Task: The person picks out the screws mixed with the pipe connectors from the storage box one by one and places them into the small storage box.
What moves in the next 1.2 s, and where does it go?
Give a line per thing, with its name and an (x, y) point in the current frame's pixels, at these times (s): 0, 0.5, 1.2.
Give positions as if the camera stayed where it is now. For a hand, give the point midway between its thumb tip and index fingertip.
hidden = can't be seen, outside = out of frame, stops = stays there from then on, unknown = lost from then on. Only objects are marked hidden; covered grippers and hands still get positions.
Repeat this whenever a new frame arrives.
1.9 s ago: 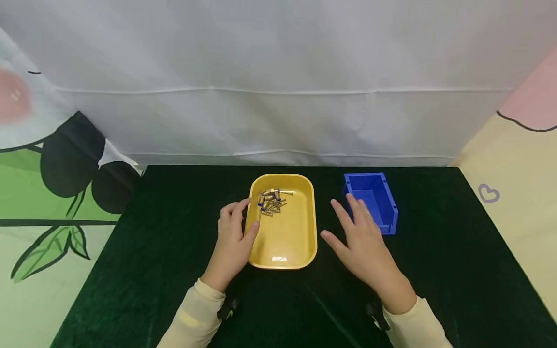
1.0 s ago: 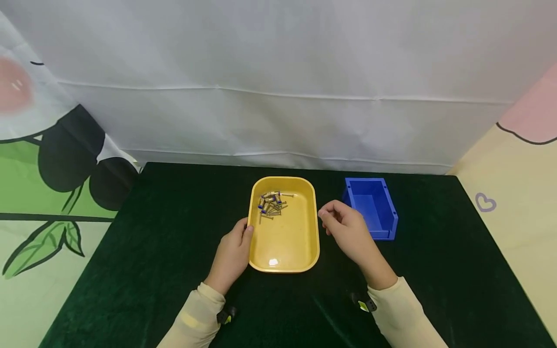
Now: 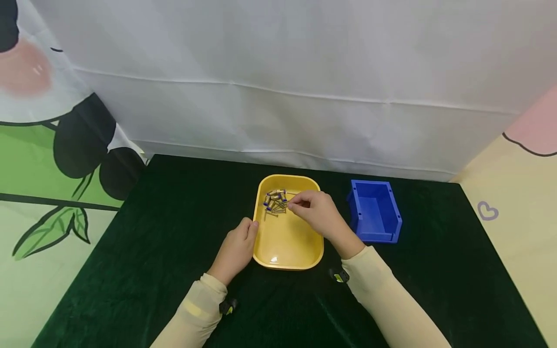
right hand: (281, 205) (269, 202) (261, 201)

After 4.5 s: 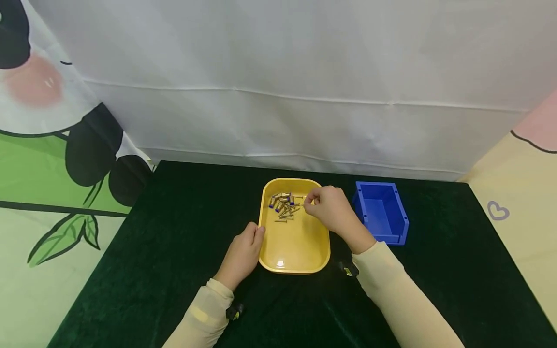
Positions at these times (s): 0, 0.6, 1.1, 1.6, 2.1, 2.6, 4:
silver screw: (300, 205) (351, 200) (379, 207) (377, 211) (372, 219) (369, 230) hidden
right hand: (299, 206) (349, 202) (376, 209) (375, 213) (369, 221) (369, 221) (309, 202)

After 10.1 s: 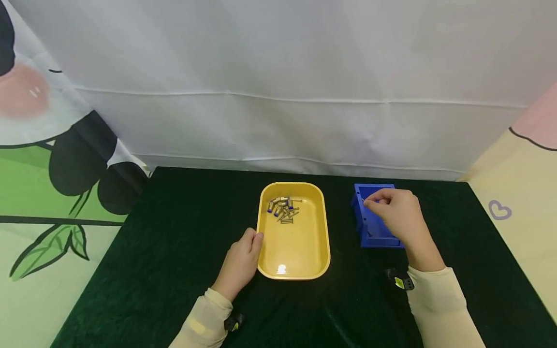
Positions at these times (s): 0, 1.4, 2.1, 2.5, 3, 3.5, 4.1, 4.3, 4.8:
silver screw: (363, 200) (374, 219) (375, 228) hidden hidden hidden hidden hidden hidden
right hand: (358, 203) (370, 221) (370, 223) (368, 218) (355, 213) (327, 213) (296, 208) (292, 206) (285, 198)

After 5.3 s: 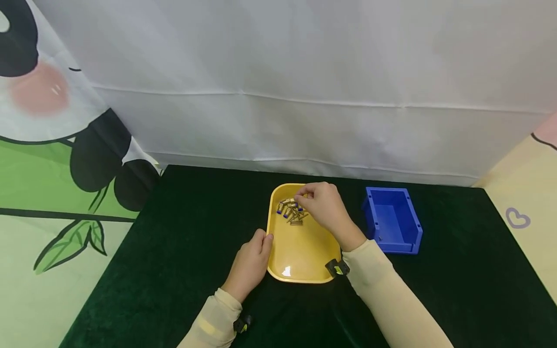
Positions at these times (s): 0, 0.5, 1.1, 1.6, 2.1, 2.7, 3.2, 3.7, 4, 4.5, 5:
silver screw: hidden hidden hidden hidden hidden hidden hidden hidden (303, 202) (308, 207) (316, 210)
right hand: (287, 198) (287, 204) (288, 216) (287, 218) (291, 216) (288, 211) (288, 207) (293, 207) (299, 204) (306, 207) (315, 211)

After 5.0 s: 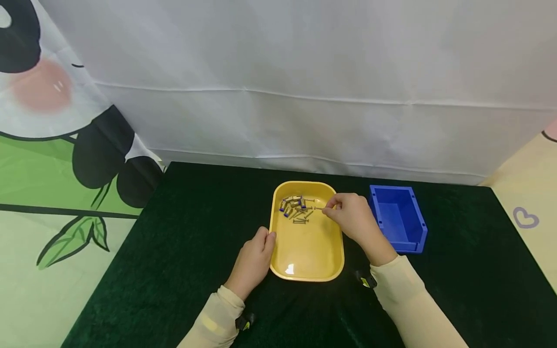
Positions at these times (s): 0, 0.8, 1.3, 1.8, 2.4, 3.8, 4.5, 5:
silver screw: (319, 209) (338, 211) (349, 210) (365, 207) (384, 212) (389, 226) (387, 236) (387, 236)
right hand: (318, 210) (337, 213) (348, 212) (363, 210) (382, 216) (388, 231) (384, 236) (386, 231)

